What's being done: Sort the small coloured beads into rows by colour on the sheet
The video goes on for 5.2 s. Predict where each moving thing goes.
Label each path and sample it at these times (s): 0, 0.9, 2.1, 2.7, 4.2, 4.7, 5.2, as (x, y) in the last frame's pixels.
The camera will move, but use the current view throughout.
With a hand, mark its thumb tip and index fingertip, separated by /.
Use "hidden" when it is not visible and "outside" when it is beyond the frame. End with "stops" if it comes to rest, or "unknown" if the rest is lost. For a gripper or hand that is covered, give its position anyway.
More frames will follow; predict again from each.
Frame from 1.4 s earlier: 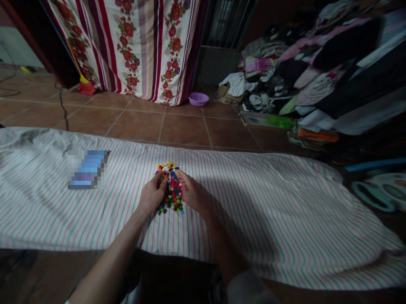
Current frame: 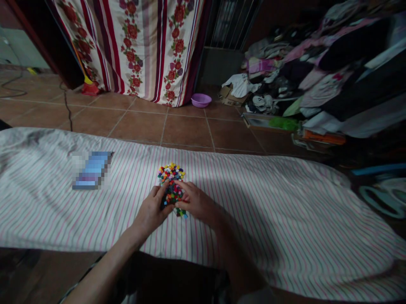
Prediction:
pile of small coloured beads: (173, 188) (176, 191) (176, 194) (182, 193) stops
pink bead: hidden hidden hidden hidden (182, 196) (212, 174) (214, 167)
left hand: (170, 203)/(169, 181) (175, 169)/(177, 162) (181, 211)/(182, 189) (178, 195)/(179, 181) (178, 194)/(178, 183) (178, 193)/(179, 183) (178, 190)/(180, 180)
right hand: (178, 203)/(174, 182) (194, 174)/(184, 168) (189, 190)/(182, 186) (191, 196)/(188, 196) (186, 200)/(183, 197) (215, 177)/(210, 176) (216, 173)/(209, 165)

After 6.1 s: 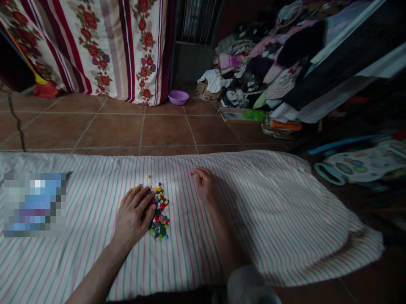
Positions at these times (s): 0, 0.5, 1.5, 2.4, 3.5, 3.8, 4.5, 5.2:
yellow bead: hidden hidden (165, 200) (209, 173) (205, 173) stops
left hand: (153, 206)/(155, 195) (152, 206)/(154, 194) (148, 212)/(151, 200) (148, 212)/(152, 202) (150, 209)/(153, 199) (149, 209)/(153, 199) (141, 212)/(144, 201) (139, 209)/(141, 197)
right hand: (198, 174)/(191, 172) (179, 185)/(179, 182) (167, 203)/(163, 201) (209, 176)/(208, 175) (206, 174)/(204, 174) (207, 173)/(206, 173) (177, 206)/(175, 208) (169, 221)/(165, 221)

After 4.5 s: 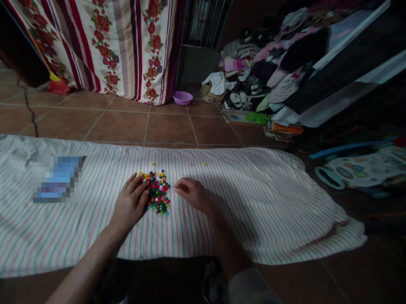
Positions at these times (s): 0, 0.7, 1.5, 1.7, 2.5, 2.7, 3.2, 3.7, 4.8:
red bead: hidden (166, 200) (181, 190) (196, 179) (219, 165) stops
right hand: (178, 189)/(176, 191) (171, 202)/(166, 202) (184, 192)/(183, 193) (197, 181)/(196, 181) (219, 167)/(219, 167) (219, 167)/(219, 166) (220, 164)/(219, 163) (218, 166)/(217, 163) (168, 194)/(162, 192)

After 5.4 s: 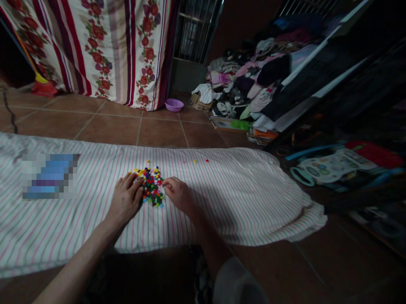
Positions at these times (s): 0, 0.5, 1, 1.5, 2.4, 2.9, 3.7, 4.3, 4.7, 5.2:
dark grey bead: (163, 184) (189, 176) (218, 166) (218, 161) stops
lime green bead: hidden hidden hidden hidden hidden (161, 198) (183, 181) stops
left hand: (141, 187)/(143, 180) (142, 186)/(144, 181) (142, 187)/(144, 180) (142, 189)/(145, 180) (142, 186)/(145, 181) (140, 189)/(143, 182) (138, 195)/(140, 184) stops
right hand: (167, 188)/(162, 187) (192, 179)/(188, 177) (218, 168)/(217, 166) (220, 163)/(217, 161) (188, 179)/(184, 177) (166, 199)/(162, 198) (185, 183)/(182, 182) (190, 180)/(185, 180) (188, 179)/(186, 181) (180, 178)/(177, 178)

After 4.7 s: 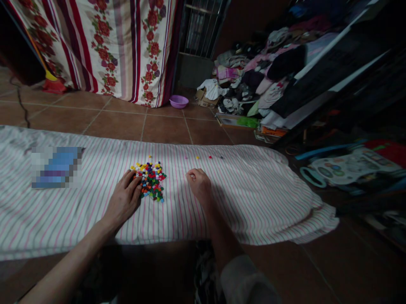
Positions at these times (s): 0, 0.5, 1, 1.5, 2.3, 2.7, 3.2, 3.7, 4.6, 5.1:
dark brown bead: hidden hidden hidden hidden hidden hidden hidden (147, 186) (182, 170) (205, 174)
right hand: (190, 175)/(187, 177) (182, 173)/(179, 174) (160, 187)/(159, 187) (159, 187)/(158, 188) (158, 188)/(156, 188) (158, 186)/(154, 187) (150, 189)/(149, 184) (146, 189)/(146, 187) (185, 174)/(181, 171) (207, 177)/(204, 174)

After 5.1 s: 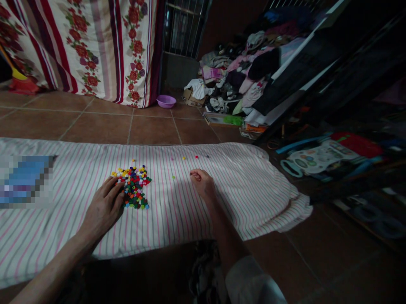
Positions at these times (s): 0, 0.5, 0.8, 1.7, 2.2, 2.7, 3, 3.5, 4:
left hand: (122, 195)/(125, 183) (123, 194)/(125, 183) (122, 193)/(124, 184) (118, 191)/(123, 184) (118, 191)/(123, 184) (119, 191)/(123, 184) (118, 192)/(123, 184) (117, 192)/(123, 184) (114, 195)/(124, 188)
right hand: (194, 177)/(190, 174) (194, 178)/(189, 176) (195, 175)/(189, 173) (139, 205)/(135, 204) (135, 207)/(132, 203) (130, 209)/(131, 206) (130, 208)/(131, 207) (136, 201)/(133, 203) (136, 197)/(131, 194)

